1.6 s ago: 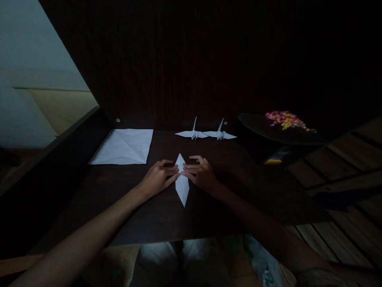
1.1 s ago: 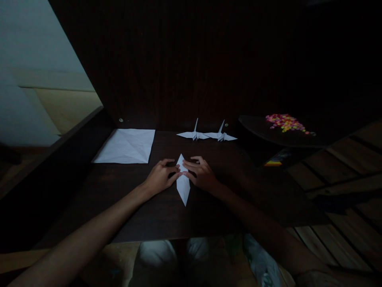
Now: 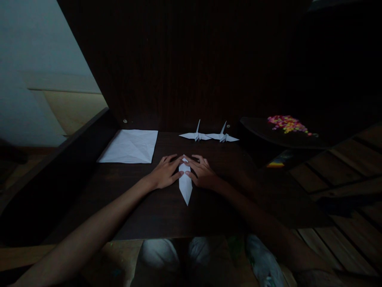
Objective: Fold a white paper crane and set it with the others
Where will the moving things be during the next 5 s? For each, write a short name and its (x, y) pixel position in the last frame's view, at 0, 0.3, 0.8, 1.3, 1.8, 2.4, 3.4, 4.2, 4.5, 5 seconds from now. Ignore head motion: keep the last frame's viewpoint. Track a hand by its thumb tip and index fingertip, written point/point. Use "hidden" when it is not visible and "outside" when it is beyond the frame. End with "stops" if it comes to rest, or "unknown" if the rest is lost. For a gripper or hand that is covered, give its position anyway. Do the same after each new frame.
partly folded white paper crane: (186, 180) (184, 180) (183, 181) (183, 178) (184, 176) (187, 170) (190, 175) (190, 177) (190, 176) (191, 181)
left hand: (183, 173)/(186, 159) (183, 173)/(184, 161) (181, 177)/(184, 173) (180, 174)/(183, 172) (179, 174)/(186, 170) (181, 171)/(189, 163) (186, 169)/(189, 168) (188, 172)/(188, 157) (188, 172)/(188, 166) (189, 172)/(188, 173)
right hand: (187, 173)/(183, 164) (186, 173)/(182, 164) (187, 176)/(182, 164) (189, 174)/(185, 174) (190, 171)/(184, 173) (193, 166)/(187, 167) (193, 167)/(192, 163) (192, 169)/(192, 167) (190, 170)/(194, 163) (189, 169)/(189, 169)

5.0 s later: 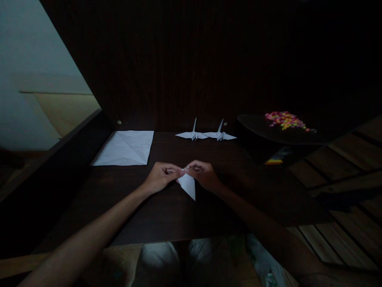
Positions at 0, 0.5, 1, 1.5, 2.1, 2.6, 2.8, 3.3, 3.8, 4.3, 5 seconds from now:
partly folded white paper crane: (187, 182) (183, 165) (181, 171) (182, 170) (185, 172) (186, 167) (186, 167) (185, 166) (185, 165) (186, 168) (189, 162)
left hand: (186, 173)/(185, 174) (179, 163)/(178, 162) (185, 173)/(184, 170) (184, 171)/(184, 170) (184, 175)/(184, 175) (183, 180)/(180, 155) (184, 179)/(180, 157) (183, 177)/(180, 160) (183, 175)/(183, 162) (181, 176)/(183, 160) (186, 175)/(184, 170)
right hand: (185, 170)/(186, 170) (185, 175)/(185, 170) (186, 169)/(186, 174) (188, 168)/(190, 172) (191, 164)/(196, 172) (193, 160)/(199, 169) (193, 160)/(197, 169) (192, 161)/(196, 169) (193, 161)/(196, 170) (191, 163)/(197, 172) (186, 172)/(189, 165)

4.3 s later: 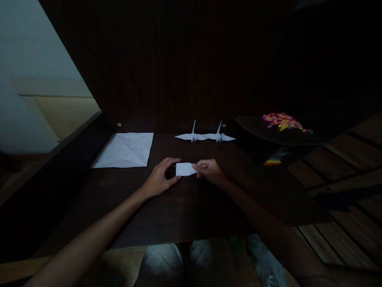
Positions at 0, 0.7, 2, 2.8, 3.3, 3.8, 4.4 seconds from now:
partly folded white paper crane: (186, 169) (188, 164) (183, 167) (185, 170) (185, 168) (182, 166) (183, 161)
left hand: (181, 178)/(183, 162) (185, 177)/(183, 171) (185, 173)/(183, 174) (183, 172)/(181, 181) (185, 177)/(184, 178) (185, 178)/(181, 178) (183, 171)/(175, 159)
right hand: (191, 165)/(196, 173) (185, 173)/(189, 166) (187, 173)/(192, 162) (187, 172)/(191, 173) (188, 169)/(190, 170) (185, 176)/(189, 175) (188, 168)/(187, 160)

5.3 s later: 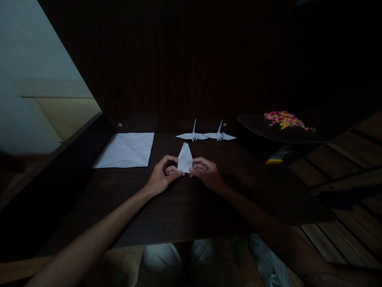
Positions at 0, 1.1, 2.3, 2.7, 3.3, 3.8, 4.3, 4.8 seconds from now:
partly folded white paper crane: (185, 160) (185, 161) (186, 166) (186, 169) (187, 171) (186, 167) (185, 173) (182, 178)
left hand: (184, 174)/(178, 163) (184, 175)/(181, 168) (181, 173)/(186, 170) (186, 175)/(187, 167) (186, 172)/(178, 167) (184, 173)/(182, 164) (178, 172)/(185, 169) (176, 182)/(185, 175)
right hand: (189, 170)/(190, 164) (189, 172)/(188, 168) (193, 171)/(189, 171) (189, 171)/(188, 167) (189, 172)/(197, 169) (189, 172)/(190, 168) (193, 171)/(189, 170) (190, 180)/(186, 177)

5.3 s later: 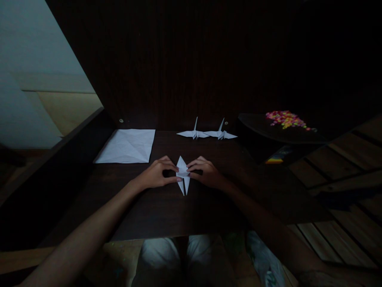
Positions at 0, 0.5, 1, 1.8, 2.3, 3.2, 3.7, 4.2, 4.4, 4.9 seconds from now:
left hand: (180, 181)/(182, 174) (180, 172)/(178, 167) (179, 172)/(181, 170) (183, 179)/(183, 175) (181, 180)/(187, 157) (184, 179)/(180, 173) (182, 180)/(186, 177) (180, 183)/(185, 180) (182, 185)/(186, 181) (184, 186)/(186, 180)
right hand: (188, 175)/(186, 174) (187, 172)/(189, 172) (187, 170)/(188, 168) (188, 174)/(181, 169) (188, 173)/(185, 174) (189, 173)/(188, 173) (190, 177)/(185, 176) (189, 187)/(185, 177) (188, 189)/(185, 177) (186, 197)/(184, 177)

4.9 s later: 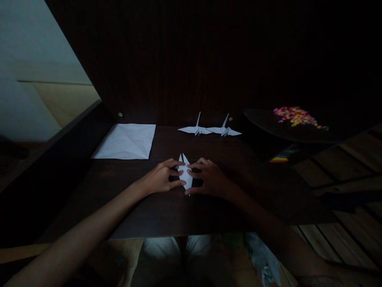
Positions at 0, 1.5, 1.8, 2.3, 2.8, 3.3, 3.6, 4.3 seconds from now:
left hand: (185, 184)/(187, 178) (179, 176)/(183, 172) (179, 177)/(182, 172) (181, 173)/(179, 175) (180, 176)/(180, 176) (177, 180)/(181, 178) (180, 179)/(181, 178) (182, 175)/(177, 165)
right hand: (187, 195)/(185, 175) (186, 193)/(186, 173) (187, 184)/(187, 171) (189, 171)/(189, 173) (189, 178)/(188, 174) (188, 185)/(186, 175) (185, 190)/(185, 175) (187, 188)/(186, 175)

